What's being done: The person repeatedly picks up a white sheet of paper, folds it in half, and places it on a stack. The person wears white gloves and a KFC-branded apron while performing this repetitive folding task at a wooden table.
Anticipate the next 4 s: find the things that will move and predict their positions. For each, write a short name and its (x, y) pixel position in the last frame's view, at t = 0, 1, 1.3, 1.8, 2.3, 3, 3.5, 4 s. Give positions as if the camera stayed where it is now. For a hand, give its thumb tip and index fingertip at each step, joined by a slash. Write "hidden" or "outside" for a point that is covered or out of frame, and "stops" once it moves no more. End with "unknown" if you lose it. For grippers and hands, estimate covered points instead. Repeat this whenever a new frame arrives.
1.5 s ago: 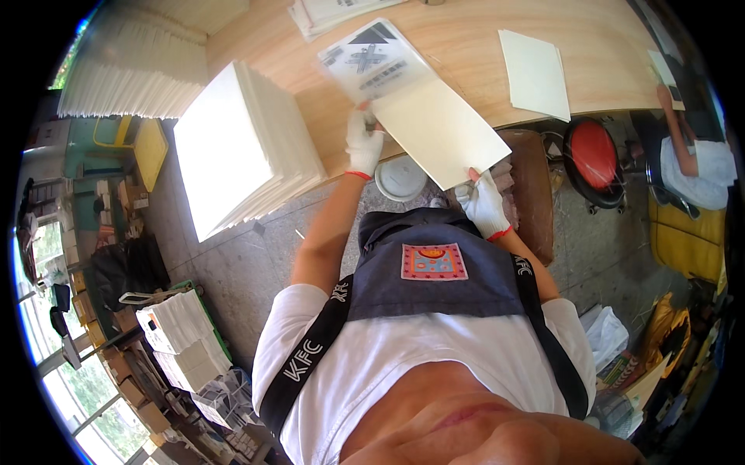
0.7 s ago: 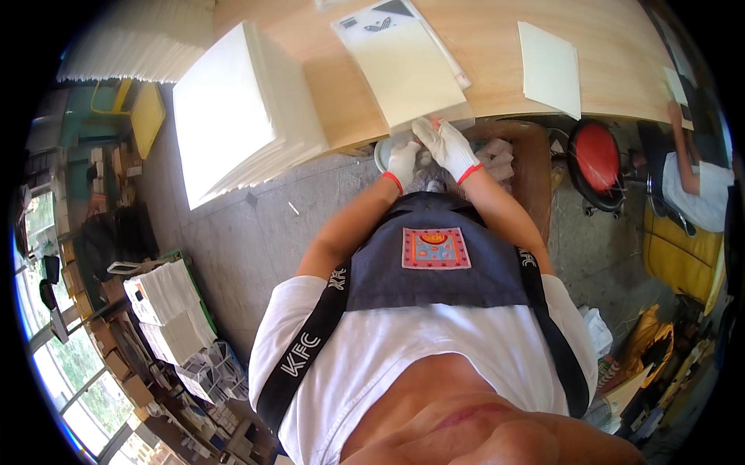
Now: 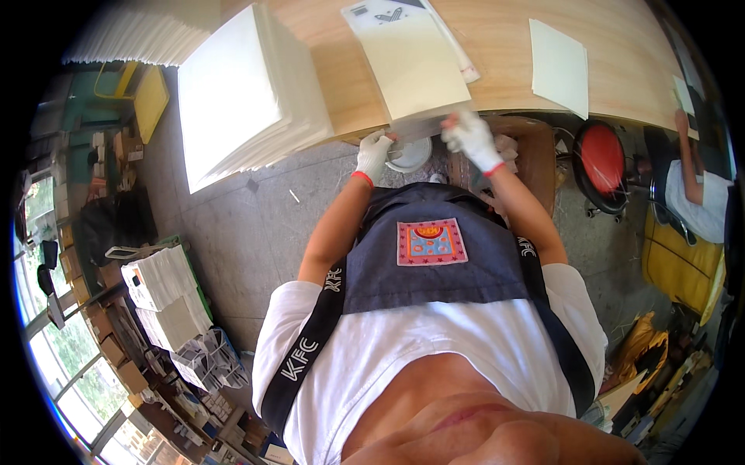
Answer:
cream paper sheet: (414, 67) (407, 75) (407, 77) (404, 85) (208, 82) (229, 89) stops
clear printed plastic bag: (410, 62) (403, 70) (406, 69) (404, 82) (208, 82) (229, 89) stops
left hand: (391, 135)/(396, 136) (378, 143)/(379, 135) (383, 139)/(376, 138) (379, 129)/(375, 131) (182, 164)/(174, 149) (177, 128)/(193, 112) (317, 181)/(318, 174) (387, 119)/(384, 113)
right hand: (448, 129)/(446, 128) (510, 169)/(515, 160) (455, 126)/(458, 118) (461, 117)/(461, 127) (280, 80)/(293, 91) (320, 14)/(324, 10) (547, 102)/(540, 99) (565, 90)/(560, 88)

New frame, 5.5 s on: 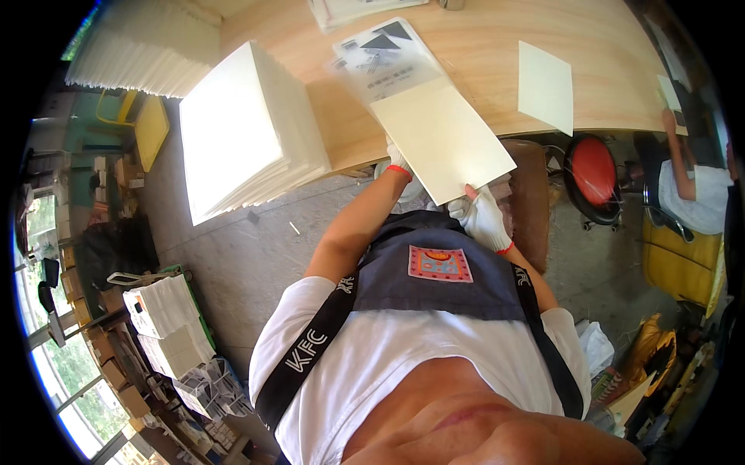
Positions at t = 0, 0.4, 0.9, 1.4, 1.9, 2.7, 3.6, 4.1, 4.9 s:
cream paper sheet: (442, 139) (410, 103) (402, 100) (405, 105) (397, 115) (284, 102) (226, 128) stops
cream paper sheet: (546, 86) (546, 86) (546, 86) (546, 86) (546, 86) (546, 86) (546, 86) (561, 84) (565, 76)
clear printed plastic bag: (387, 74) (404, 95) (398, 95) (401, 101) (397, 114) (283, 102) (226, 128) stops
left hand: (397, 122)/(412, 113) (417, 162)/(422, 160) (385, 164)/(390, 164) (376, 177)/(375, 171) (375, 166)/(372, 168) (249, 194)/(245, 186) (346, 195)/(349, 189) (396, 122)/(392, 110) (377, 118)/(380, 110)
right hand: (468, 185)/(461, 178) (435, 151)/(431, 148) (399, 167)/(399, 159) (526, 192)/(532, 187) (445, 148)/(454, 146) (374, 121)/(363, 120) (556, 124)/(547, 126) (551, 118)/(552, 126) (563, 119)/(563, 115)

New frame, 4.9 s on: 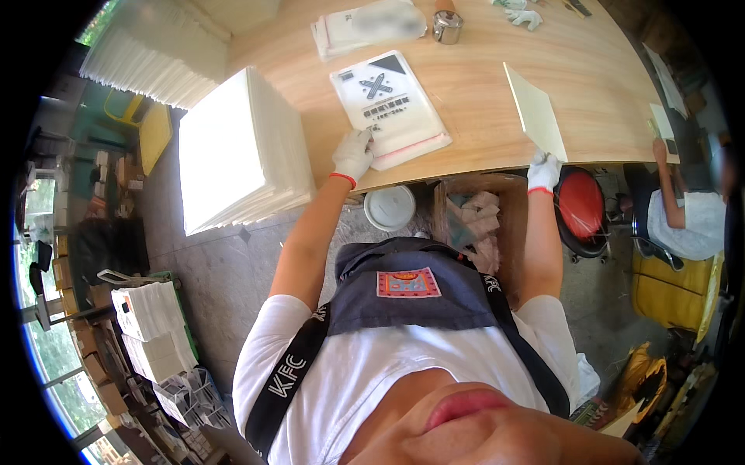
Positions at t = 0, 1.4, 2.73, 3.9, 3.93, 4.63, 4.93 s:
cream paper sheet: (536, 113) (424, 169) (394, 136) (348, 139) (326, 136) (223, 147) (223, 147)
clear printed plastic bag: (388, 108) (380, 107) (392, 135) (348, 139) (326, 136) (223, 147) (223, 147)
left hand: (367, 148)/(371, 141) (388, 157)/(406, 150) (361, 206)/(360, 201) (307, 212)/(306, 205) (283, 215)/(283, 208) (283, 237)/(290, 232) (341, 215)/(358, 213)
right hand: (550, 153)/(551, 149) (476, 203)/(474, 191) (514, 225)/(515, 224) (402, 169)/(400, 177) (390, 161)/(388, 171) (356, 170)/(355, 176) (379, 198)/(357, 204)

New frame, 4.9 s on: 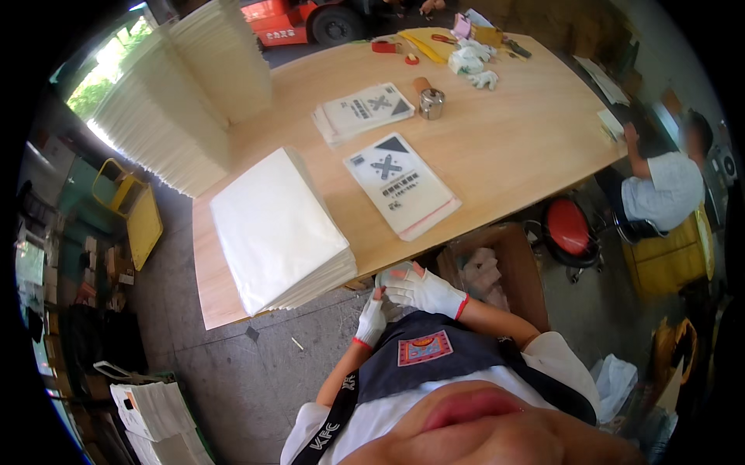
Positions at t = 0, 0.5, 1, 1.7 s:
left hand: (374, 291)/(387, 287) (384, 241)/(394, 245) (384, 188)/(400, 183) (391, 145)/(401, 142)
right hand: (415, 264)/(394, 275) (417, 229)/(391, 235) (423, 177)/(402, 178) (443, 138)/(417, 136)

